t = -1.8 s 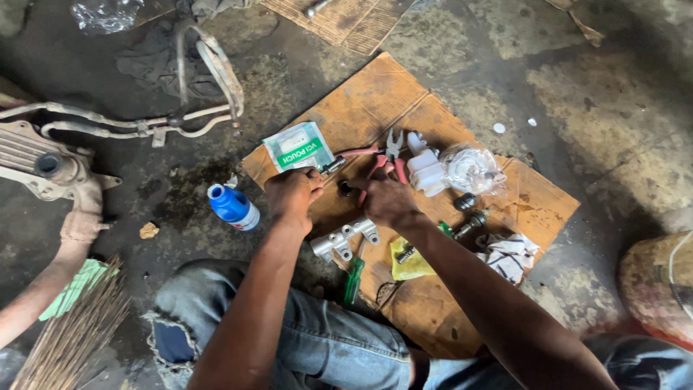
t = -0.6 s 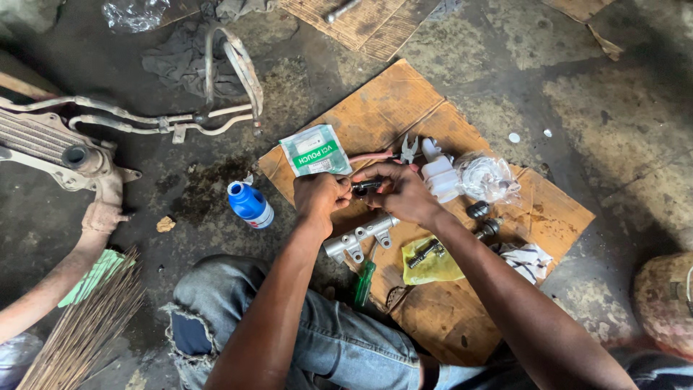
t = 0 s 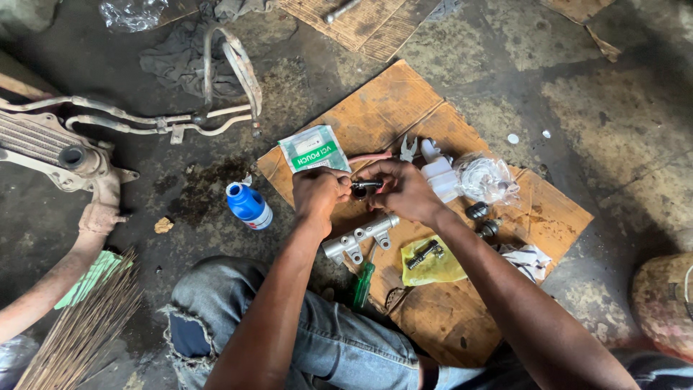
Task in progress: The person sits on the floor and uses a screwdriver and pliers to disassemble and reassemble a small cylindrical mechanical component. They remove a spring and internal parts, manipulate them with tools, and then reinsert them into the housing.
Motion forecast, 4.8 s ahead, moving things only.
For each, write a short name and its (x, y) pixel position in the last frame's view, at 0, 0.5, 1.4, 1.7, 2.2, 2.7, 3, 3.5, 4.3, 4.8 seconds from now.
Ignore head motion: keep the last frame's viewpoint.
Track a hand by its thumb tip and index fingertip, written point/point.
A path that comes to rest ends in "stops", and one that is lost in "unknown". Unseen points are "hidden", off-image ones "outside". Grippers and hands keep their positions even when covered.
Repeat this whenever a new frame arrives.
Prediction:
small metal piston with spring: (365, 185) (358, 171) (342, 167) (342, 165) (348, 175) (357, 176) (350, 167) stops
left hand: (339, 181)/(344, 177) (331, 174)/(334, 169) (315, 172)/(321, 168) (317, 172)/(323, 169) (320, 171)/(324, 171) (329, 173)/(335, 171) (321, 169)/(328, 168) (325, 171)/(333, 167) (321, 170)/(329, 165) (320, 169)/(326, 166)
right hand: (372, 202)/(362, 179) (364, 199)/(354, 184) (381, 206)/(360, 189) (374, 203)/(356, 187) (365, 188)/(364, 173) (371, 187)/(368, 174) (365, 170)/(362, 169) (366, 165)/(360, 168) (366, 185)/(363, 167) (361, 177)/(361, 173)

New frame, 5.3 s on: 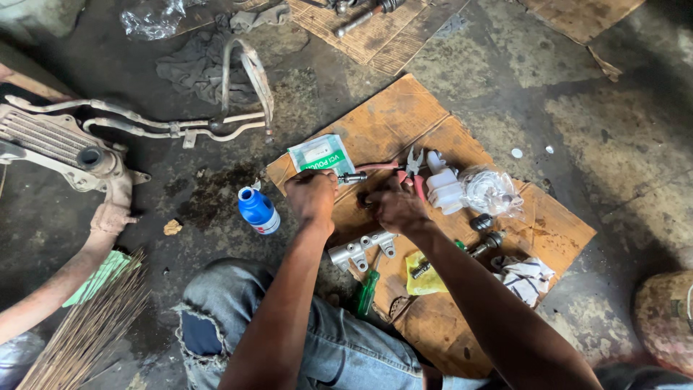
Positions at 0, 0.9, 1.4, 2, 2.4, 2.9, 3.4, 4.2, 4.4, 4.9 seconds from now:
small metal piston with spring: (352, 178) (352, 174) (346, 177) (363, 181) (380, 197) (389, 203) (423, 218) (457, 208) (451, 209) (407, 164)
silver cylinder housing: (362, 249) (362, 249) (362, 249) (362, 249) (362, 249) (362, 249) (362, 249) (380, 230) (379, 230) (382, 219)
white rag with dark stripes: (525, 278) (525, 278) (525, 278) (525, 278) (512, 289) (520, 283) (537, 262) stops
left hand: (326, 175)/(331, 174) (325, 177)/(329, 174) (324, 173)/(328, 172) (342, 182)/(341, 180) (358, 192)/(360, 190) (368, 201)/(369, 201) (404, 218)/(402, 218) (389, 246)/(379, 226) (381, 232)/(378, 224) (384, 227)/(384, 202)
right hand: (381, 210)/(365, 197) (362, 182)/(359, 167) (368, 180)/(360, 174) (473, 254)/(465, 237) (496, 271)/(504, 263) (466, 248)/(460, 233) (439, 217)/(434, 206) (451, 221)/(459, 199) (449, 226)/(452, 200) (406, 187)/(410, 147)

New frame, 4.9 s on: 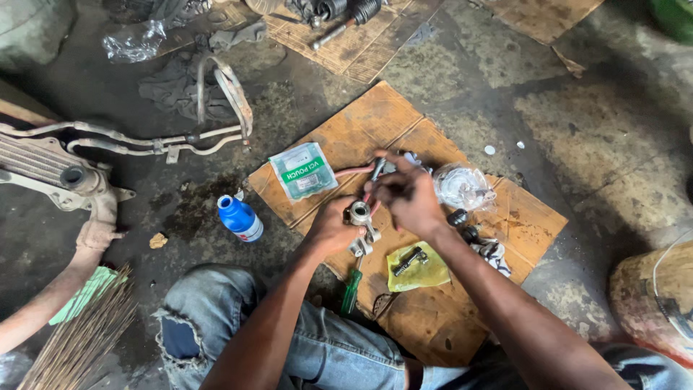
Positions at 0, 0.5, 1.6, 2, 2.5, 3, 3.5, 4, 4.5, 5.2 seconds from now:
small metal piston with spring: (378, 169) (360, 193) (361, 204) hidden hidden hidden hidden hidden hidden hidden
small green-handled screwdriver: (443, 251) (443, 251) (443, 251) (443, 251) (443, 251) (443, 251) (443, 251) (443, 251) (443, 251) (431, 194)
left hand: (364, 231)/(363, 208) (365, 227)/(361, 210) (365, 230)/(362, 210) (365, 230)/(362, 207) (360, 230)/(348, 200) (356, 230)/(347, 199) (356, 198)/(360, 212) (359, 205)/(368, 216) (352, 207)/(367, 216) (353, 209)/(365, 218)
right hand: (378, 191)/(380, 153) (359, 207)/(358, 172) (372, 209)/(364, 188) (371, 211)/(360, 195) (374, 214)/(358, 202) (376, 214)/(357, 201) (369, 211)/(360, 201) (465, 257)/(474, 249) (453, 259)/(453, 244) (428, 204)/(422, 191)

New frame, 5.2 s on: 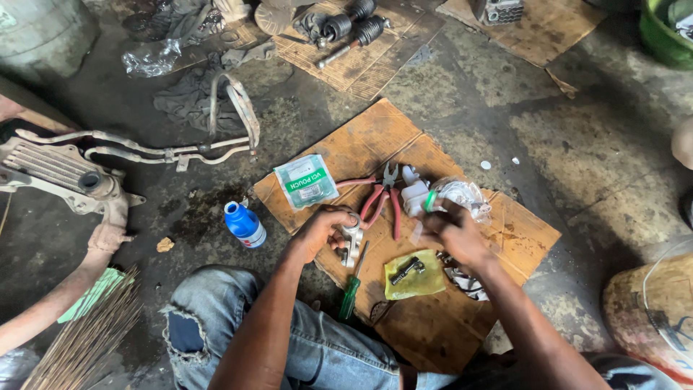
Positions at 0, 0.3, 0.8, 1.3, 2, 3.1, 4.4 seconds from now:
small green-handled screwdriver: (428, 206) (377, 189) (370, 197) (366, 196) (361, 193) (356, 193) (348, 192)
left hand: (351, 218)/(363, 227) (351, 217)/(361, 226) (348, 219)/(354, 225) (347, 216)/(353, 225) (347, 219)/(359, 228) (344, 219)/(352, 226) (344, 220)/(353, 215)
right hand: (424, 216)/(419, 203) (369, 198)/(376, 187) (381, 222)/(363, 197) (376, 221)/(360, 191) (371, 216)/(354, 199) (359, 214)/(349, 195) (352, 207)/(343, 197)

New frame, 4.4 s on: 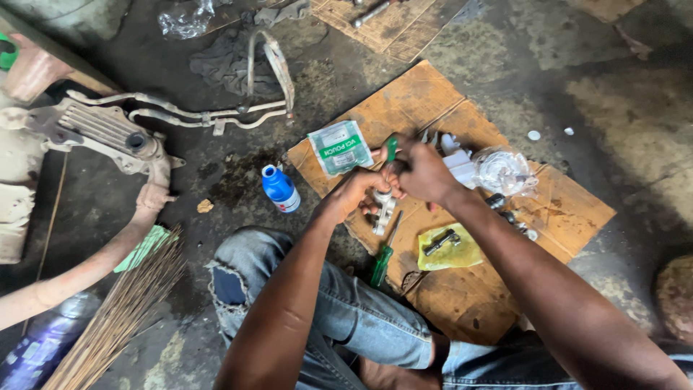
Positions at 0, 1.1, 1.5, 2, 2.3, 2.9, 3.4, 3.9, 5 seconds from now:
silver cylinder housing: (383, 209) (380, 206) (381, 205) (381, 205) (385, 209) (391, 203) (360, 188) (365, 161) (392, 146)
small green-handled screwdriver: (391, 152) (389, 155) (395, 152) (410, 139) (394, 170) (428, 167) (407, 218) (391, 213) (410, 205)
left hand: (383, 184)/(391, 180) (380, 179)/(390, 182) (378, 177)/(390, 181) (377, 175)/(392, 182) (376, 178)/(384, 187) (402, 208)/(399, 186) (390, 209)/(380, 197) (390, 194)/(388, 182) (404, 191)/(403, 180)
right hand: (392, 170)/(383, 159) (389, 177)/(385, 164) (392, 173)/(386, 157) (401, 154)/(399, 145) (388, 190)/(388, 168) (413, 163)/(408, 176) (410, 187)/(393, 197) (395, 196)/(385, 197) (413, 182)/(399, 178)

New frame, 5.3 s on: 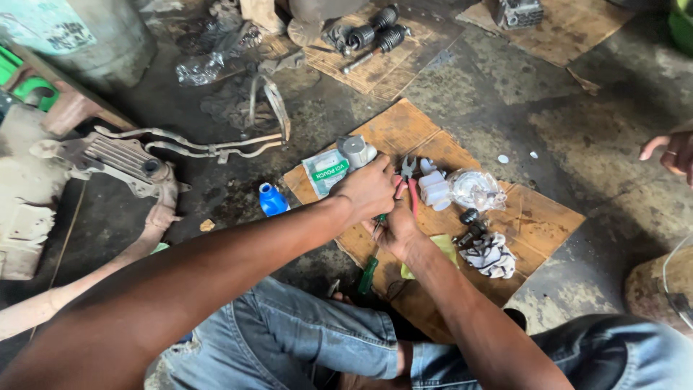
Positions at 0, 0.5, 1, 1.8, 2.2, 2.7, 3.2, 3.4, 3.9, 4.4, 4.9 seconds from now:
small metal piston with spring: hidden (387, 225) (399, 222) (402, 225) (400, 225) (396, 228) (395, 228) (398, 224) (378, 218) (358, 220) (355, 210)
silver cylinder housing: (361, 160) (340, 197) (342, 203) (338, 203) (338, 202) (337, 201) (337, 201) (327, 214) (312, 227) (312, 227) hidden
small green-handled screwdriver: (380, 220) (397, 221) (408, 215) (411, 220) (410, 220) (407, 224) (406, 225) (407, 221) (392, 220) (442, 217) (426, 230)
left hand: (368, 204)/(365, 198) (349, 219)/(351, 197) (350, 229)/(355, 210) (342, 231)/(351, 213) (344, 230)/(352, 214) (343, 227)/(351, 213) (343, 228)/(351, 212) (342, 226)/(338, 217) (378, 190)/(383, 198) (357, 204)/(364, 209) (350, 196)/(358, 202)
right hand: (385, 192)/(370, 190) (388, 203)/(379, 207) (402, 201)/(395, 205) (405, 205)/(398, 209) (401, 205)/(395, 210) (398, 210)/(391, 212) (398, 211)/(390, 214) (402, 205)/(393, 209) (386, 204)/(376, 200) (423, 226)/(424, 224) (442, 242)/(435, 241)

